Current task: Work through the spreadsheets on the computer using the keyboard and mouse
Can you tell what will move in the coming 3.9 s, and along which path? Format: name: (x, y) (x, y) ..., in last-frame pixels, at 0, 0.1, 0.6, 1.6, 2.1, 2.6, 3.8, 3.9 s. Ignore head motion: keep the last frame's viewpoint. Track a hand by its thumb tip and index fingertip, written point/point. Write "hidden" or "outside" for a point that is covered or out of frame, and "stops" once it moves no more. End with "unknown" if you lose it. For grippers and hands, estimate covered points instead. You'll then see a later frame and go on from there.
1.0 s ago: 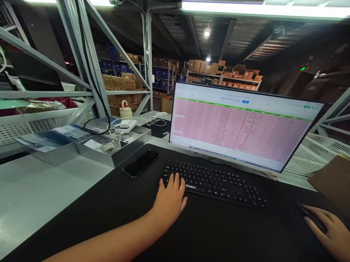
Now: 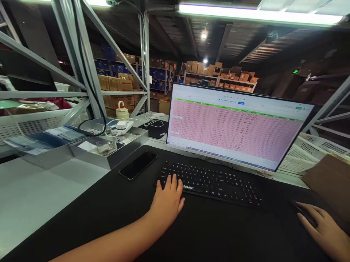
left hand: (181, 196)/(182, 180) (180, 195)/(181, 180) (179, 192)/(180, 179) (175, 194)/(177, 180) (176, 194)/(177, 180) (173, 195)/(177, 181) (179, 195)/(180, 180) (179, 194)/(180, 179)
right hand: (299, 213)/(294, 202) (299, 213)/(294, 203) (305, 211)/(301, 202) (308, 213)/(306, 202) (306, 211)/(303, 203) (306, 210)/(302, 203) (300, 212)/(300, 204) (301, 212)/(301, 204)

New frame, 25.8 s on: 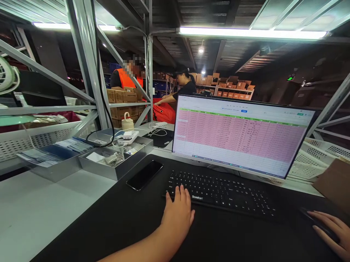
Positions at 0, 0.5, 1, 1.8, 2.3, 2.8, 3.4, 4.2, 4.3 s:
left hand: (191, 208)/(188, 190) (191, 208)/(188, 190) (191, 209)/(187, 190) (189, 205)/(187, 187) (188, 205)/(184, 183) (190, 205)/(188, 189) (188, 205)/(188, 189) (187, 202)/(186, 188) (187, 202)/(187, 188)

